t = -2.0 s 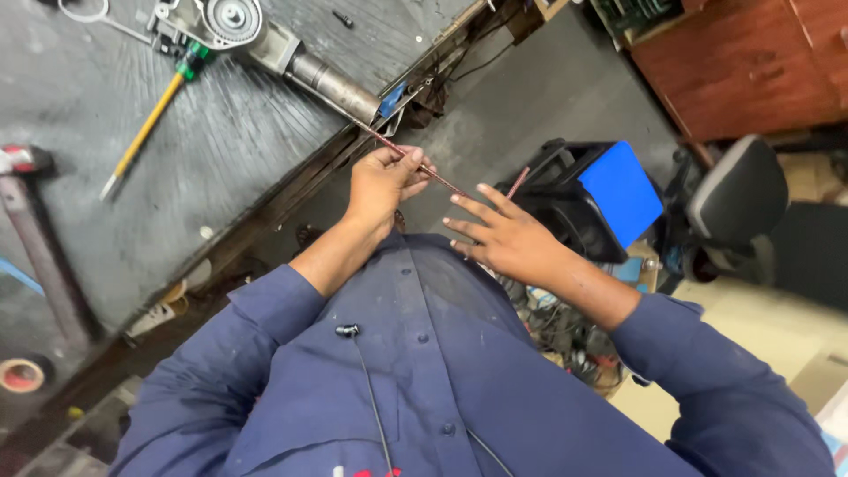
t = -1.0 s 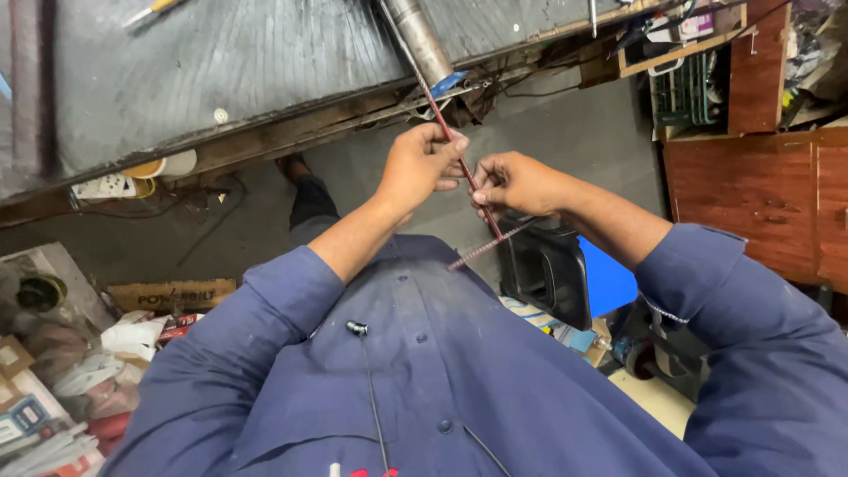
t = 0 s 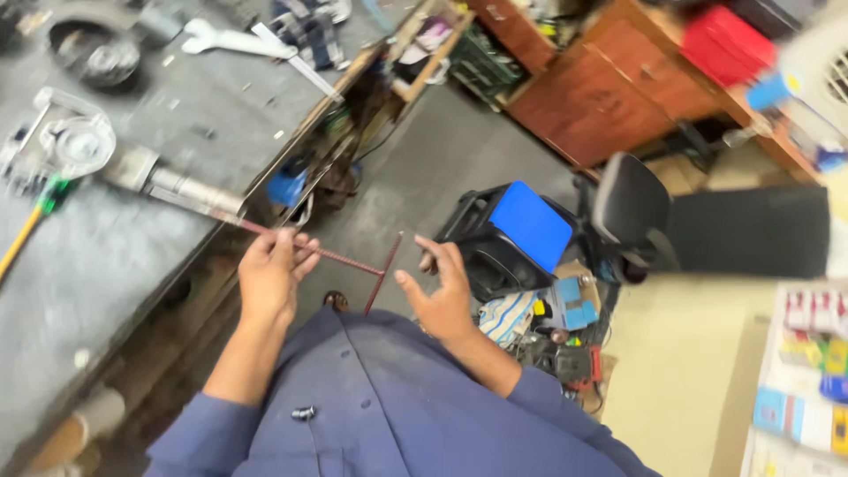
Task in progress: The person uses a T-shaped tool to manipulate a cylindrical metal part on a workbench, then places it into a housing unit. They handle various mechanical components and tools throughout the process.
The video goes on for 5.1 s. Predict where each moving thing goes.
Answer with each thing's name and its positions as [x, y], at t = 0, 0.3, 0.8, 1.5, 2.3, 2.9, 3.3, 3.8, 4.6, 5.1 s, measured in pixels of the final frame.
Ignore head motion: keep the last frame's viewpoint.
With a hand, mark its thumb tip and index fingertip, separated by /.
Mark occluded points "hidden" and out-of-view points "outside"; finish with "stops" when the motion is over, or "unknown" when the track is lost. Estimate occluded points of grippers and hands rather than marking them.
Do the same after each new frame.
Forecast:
red T-handle wrench: [294, 244] [269, 232] [277, 248] [284, 246] stops
left hand: [285, 231]/[294, 231] [289, 237]/[302, 236] [298, 239]/[308, 241] [298, 235]/[304, 232] [293, 232]/[298, 229] [288, 235]/[292, 231] [288, 230]/[294, 225] [282, 233]/[288, 227] [275, 231]/[283, 226] [271, 228]/[279, 224]
right hand: [401, 274]/[418, 238] [398, 268]/[383, 257] [433, 260]/[357, 274] [466, 270]/[384, 293] [460, 285]/[385, 281] [435, 288]/[372, 321] [415, 303]/[347, 348] [427, 297]/[357, 330] [437, 287]/[370, 313] [412, 297]/[360, 314]

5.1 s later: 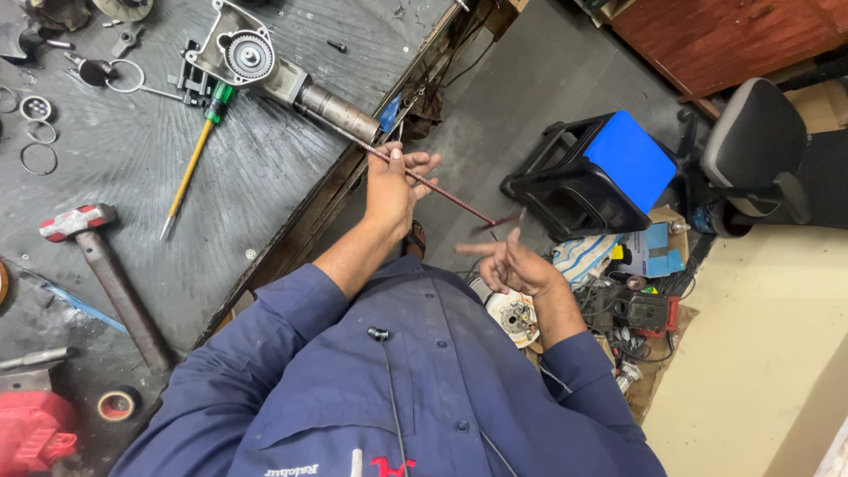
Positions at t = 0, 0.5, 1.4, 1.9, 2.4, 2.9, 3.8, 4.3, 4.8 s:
red T-handle wrench: [405, 172] [404, 171] [405, 173] [399, 171] [407, 145] [422, 142] [481, 105] [469, 107] [485, 124]
metal gear housing with cylindrical barrel: [285, 81] [285, 81] [285, 81] [285, 81] [285, 81] [285, 81] [300, 74] [277, 111] [321, 118]
left hand: [396, 149]/[401, 145] [392, 148]/[399, 143] [385, 148]/[395, 141] [371, 151]/[373, 167] [294, 82]/[297, 99] [309, 88]/[314, 100] [310, 86]/[284, 57] [263, 143]/[247, 79] [338, 117]/[332, 80]
right hand: [527, 225]/[469, 238] [540, 222]/[480, 220] [548, 225]/[489, 211] [473, 218]/[475, 188] [490, 185]/[493, 151] [513, 172]/[514, 138] [562, 145]/[579, 111] [549, 147]/[560, 114] [563, 180]/[544, 159]

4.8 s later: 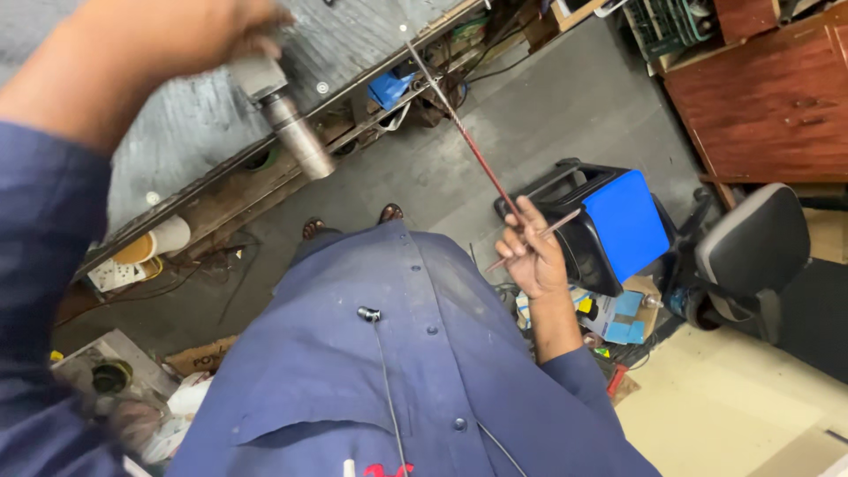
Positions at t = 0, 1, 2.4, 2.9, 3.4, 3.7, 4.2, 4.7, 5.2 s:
red T-handle wrench: [469, 142] [358, 137] [345, 149] [346, 158] [355, 162] [338, 163] stops
metal gear housing with cylindrical barrel: [258, 73] [234, 19] hidden hidden [285, 67] stops
left hand: [278, 79]/[284, 32] [261, 86]/[269, 84] unknown
right hand: [529, 232]/[520, 202] [445, 209]/[426, 194] [411, 232]/[400, 236] [410, 245]/[403, 208] [418, 248]/[415, 226] [401, 259]/[406, 245] [444, 266]/[435, 269] [425, 289]/[382, 287] [470, 225]/[430, 226]

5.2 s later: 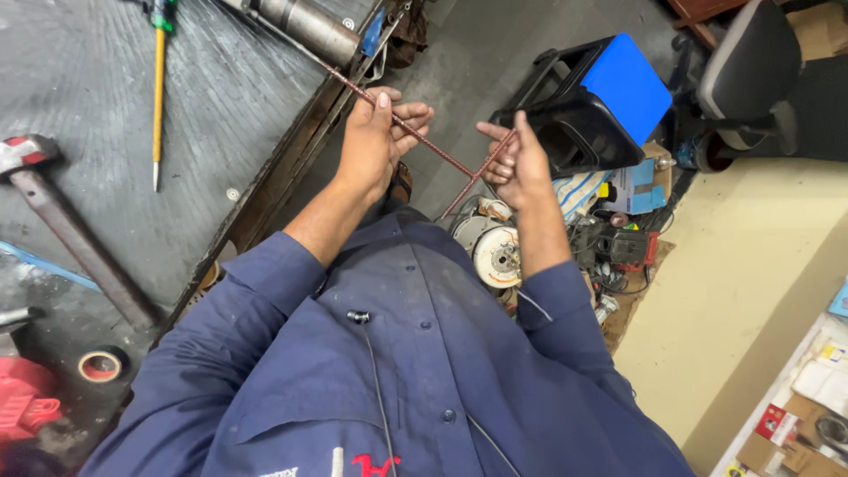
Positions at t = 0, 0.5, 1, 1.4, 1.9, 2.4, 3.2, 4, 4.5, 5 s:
red T-handle wrench: [378, 103] [376, 99] [374, 99] [375, 99] [376, 99] [402, 85] [403, 91] [387, 92] stops
left hand: [384, 95]/[400, 95] [375, 89]/[394, 86] [365, 85]/[386, 84] [363, 81]/[384, 82] [355, 78]/[381, 74] [352, 57]/[360, 52] [405, 81]/[415, 84] [391, 75]/[398, 70] [383, 73]/[393, 69] [377, 72]/[389, 66]
right hand: [521, 111]/[479, 130] [530, 157]/[450, 171] [533, 167]/[450, 184] [519, 183]/[435, 212] [532, 179]/[453, 198] [498, 121]/[490, 100] [525, 160]/[461, 140] [571, 135]/[491, 137] [535, 135]/[460, 170] [532, 135]/[458, 171]

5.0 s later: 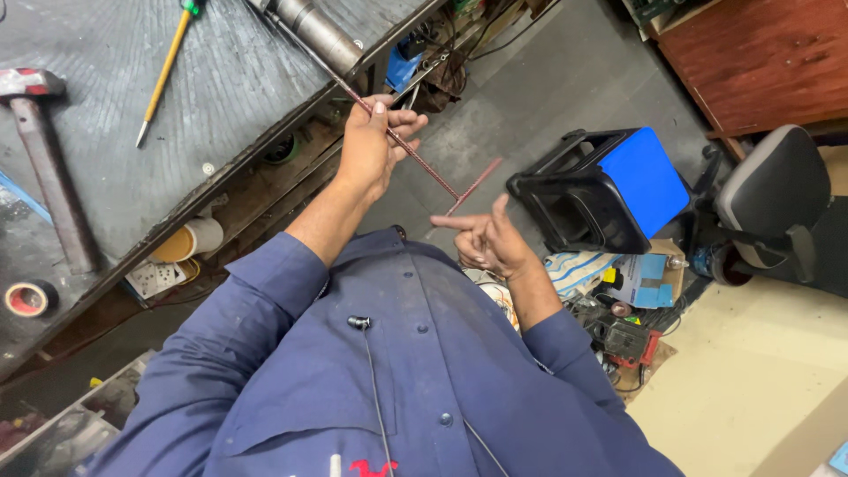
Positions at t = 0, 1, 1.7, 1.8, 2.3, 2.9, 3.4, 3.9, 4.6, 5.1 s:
red T-handle wrench: [378, 119] [382, 114] [384, 115] [384, 115] [373, 128] [377, 119] [460, 99] [451, 95] [457, 91] [438, 101]
metal gear housing with cylindrical barrel: [292, 12] [292, 12] [292, 12] [292, 12] [292, 12] [292, 12] [292, 12] [292, 12] outside [246, 25]
left hand: [378, 103]/[392, 100] [373, 94]/[388, 90] [363, 90]/[380, 83] [363, 88]/[379, 81] [359, 98]/[362, 103] [286, 52]/[292, 63] [281, 12]/[278, 35] outside outside [208, 41]/outside
right hand: [513, 193]/[438, 212] [516, 202]/[462, 190] [502, 204]/[456, 178] [505, 213]/[466, 181] [503, 183]/[473, 183] [448, 200]/[429, 200] [489, 197]/[472, 191] [479, 199]/[463, 191] [478, 188]/[463, 181] [480, 198]/[463, 192]

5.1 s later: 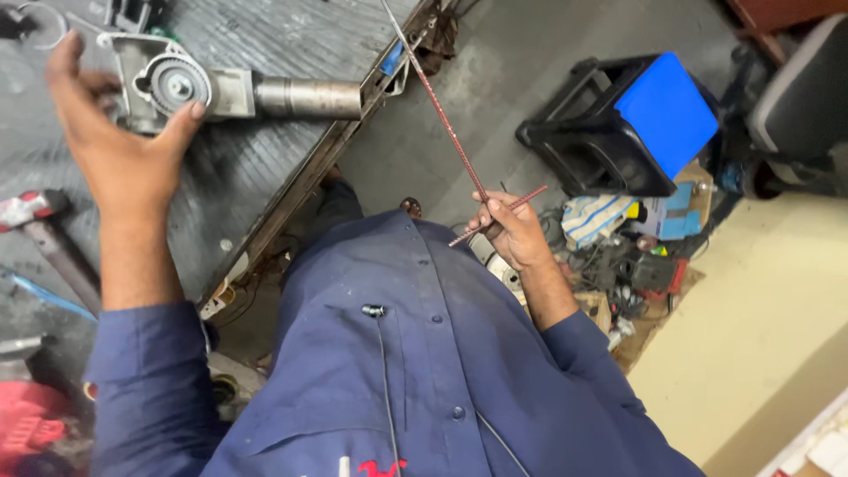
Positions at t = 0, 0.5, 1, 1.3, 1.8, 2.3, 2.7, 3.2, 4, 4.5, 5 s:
red T-handle wrench: [437, 106] [490, 130] [469, 133] [443, 125] [417, 134] [423, 126] [414, 122] [421, 116] [439, 114] [433, 127] [439, 113]
metal gear housing with cylindrical barrel: [228, 93] [245, 112] [261, 131] [264, 65] [269, 53] [265, 59] [267, 57] [268, 64] [250, 42] stops
right hand: [495, 202]/[477, 196] [543, 228]/[526, 219] [532, 231]/[514, 224] [506, 216]/[488, 210] [499, 216]/[484, 212] [512, 187]/[490, 191] [496, 179]/[483, 186] [503, 162]/[493, 141] [541, 133]/[528, 120] [504, 253]/[482, 238] [516, 165]/[520, 148]

